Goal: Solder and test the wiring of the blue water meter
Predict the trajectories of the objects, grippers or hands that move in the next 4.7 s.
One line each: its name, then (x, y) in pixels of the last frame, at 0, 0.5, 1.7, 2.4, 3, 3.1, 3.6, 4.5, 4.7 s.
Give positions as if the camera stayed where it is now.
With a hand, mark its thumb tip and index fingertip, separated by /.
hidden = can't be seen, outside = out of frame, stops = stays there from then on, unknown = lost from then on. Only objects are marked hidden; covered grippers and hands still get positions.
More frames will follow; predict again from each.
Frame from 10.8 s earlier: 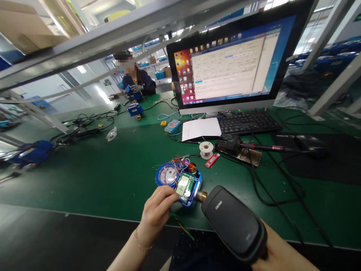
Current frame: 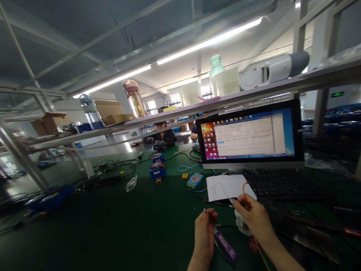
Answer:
test lead wires with clips: (247, 203) (241, 193) (240, 200) (242, 212) (248, 204) (245, 205) (245, 209) (246, 213) (248, 216)
left hand: (208, 210)/(213, 211) (230, 222)/(236, 231) (208, 210)/(211, 211) (211, 211)/(216, 213) (223, 217)/(227, 221) (223, 217)/(227, 221) (226, 220)/(230, 221) (232, 226)/(238, 229) (233, 225)/(238, 229)
right hand: (232, 200)/(236, 204) (232, 197)/(232, 190) (240, 205)/(245, 205) (248, 225)/(249, 227) (250, 213)/(245, 208) (248, 212)/(245, 212) (244, 210)/(249, 214) (249, 215)/(245, 214) (248, 218)/(247, 220)

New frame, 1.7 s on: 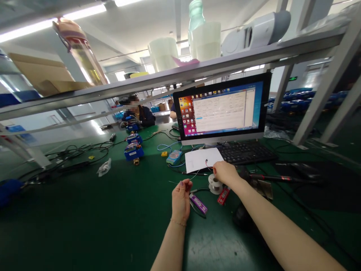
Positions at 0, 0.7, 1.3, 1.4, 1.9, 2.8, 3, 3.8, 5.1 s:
test lead wires with clips: (212, 168) (213, 177) (218, 171) (216, 172) (215, 175) (216, 178) (218, 180) (236, 206) (236, 245)
left hand: (183, 181)/(186, 180) (186, 181)/(191, 181) (197, 184)/(200, 186) (197, 184)/(201, 187) (199, 186)/(203, 186) (204, 189)/(209, 191) (205, 189)/(209, 191) (199, 211)/(189, 184) outside/(227, 261)
right hand: (212, 172)/(216, 171) (217, 186)/(218, 188) (219, 177)/(216, 174) (218, 176)/(215, 177) (215, 176)/(219, 178) (218, 178)/(215, 179) (217, 181)/(217, 183) (230, 205)/(223, 201) (228, 241)/(220, 234)

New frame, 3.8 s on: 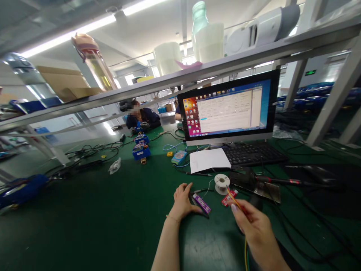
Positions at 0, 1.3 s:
test lead wires with clips: (238, 207) (237, 246)
left hand: (203, 211)/(193, 184) outside/(228, 261)
right hand: (231, 205)/(225, 202) (229, 241)/(222, 233)

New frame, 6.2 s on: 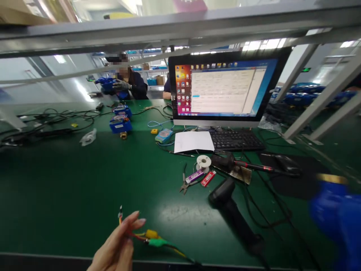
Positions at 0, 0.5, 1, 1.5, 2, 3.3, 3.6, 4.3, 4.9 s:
blue water meter: hidden (159, 193) (155, 192) (155, 192) (155, 192) (166, 212) (168, 215) (167, 217) (165, 217)
test lead wires with clips: (144, 238) (181, 218) (204, 206) (198, 200) outside stops
purple lighter: (194, 177) (194, 177) (194, 177) (194, 177) (192, 190) hidden hidden hidden hidden

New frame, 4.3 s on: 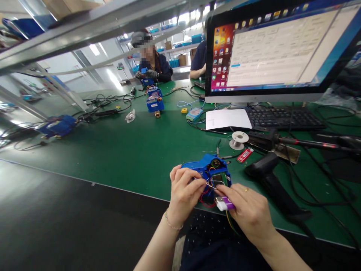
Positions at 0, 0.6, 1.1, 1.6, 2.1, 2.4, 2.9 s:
purple lighter: hidden hidden hidden (227, 224) (229, 216) (236, 214) (241, 217)
left hand: (204, 182)/(206, 184) (203, 183)/(206, 185) (206, 188)/(210, 190) (205, 187)/(209, 187) (195, 187)/(196, 184) (171, 184)/(172, 182) (165, 177)/(164, 174)
right hand: (221, 194)/(218, 188) (218, 196)/(209, 190) (222, 195)/(221, 191) (213, 199)/(218, 240) (210, 197)/(213, 225) (209, 195)/(213, 220) (209, 195)/(213, 222)

